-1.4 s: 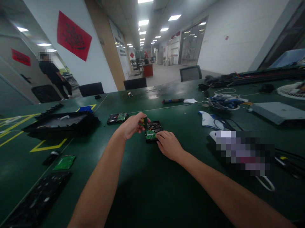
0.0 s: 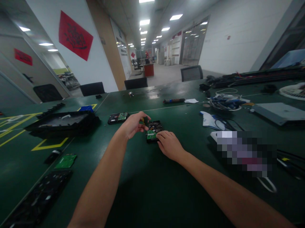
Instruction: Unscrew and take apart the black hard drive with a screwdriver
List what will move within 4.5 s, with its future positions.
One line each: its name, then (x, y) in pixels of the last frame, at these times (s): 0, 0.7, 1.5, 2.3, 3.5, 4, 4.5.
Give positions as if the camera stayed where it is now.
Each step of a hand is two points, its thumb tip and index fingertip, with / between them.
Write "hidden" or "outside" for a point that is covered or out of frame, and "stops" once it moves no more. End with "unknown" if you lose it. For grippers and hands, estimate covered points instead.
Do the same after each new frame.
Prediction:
left hand: (146, 116)/(149, 119) (145, 115)/(147, 118) (146, 112)/(149, 113) (151, 119)/(149, 114) (147, 122)/(149, 114) stops

